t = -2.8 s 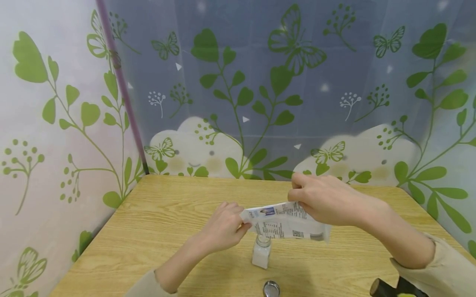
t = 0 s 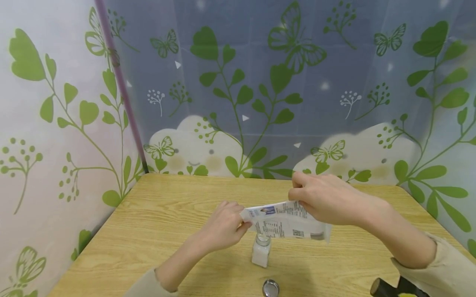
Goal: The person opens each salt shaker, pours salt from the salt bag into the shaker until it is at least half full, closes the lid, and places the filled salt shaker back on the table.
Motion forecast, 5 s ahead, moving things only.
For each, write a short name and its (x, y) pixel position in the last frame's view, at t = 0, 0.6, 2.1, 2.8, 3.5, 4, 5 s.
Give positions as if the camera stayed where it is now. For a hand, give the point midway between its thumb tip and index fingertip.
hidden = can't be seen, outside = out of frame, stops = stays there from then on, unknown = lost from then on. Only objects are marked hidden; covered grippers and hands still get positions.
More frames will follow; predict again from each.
white printed salt bag: (286, 220) (286, 221) (285, 221) (286, 221) (291, 224) (295, 225) (297, 226)
right hand: (294, 198) (294, 198) (293, 198) (295, 199) (303, 203) (309, 204) (314, 209)

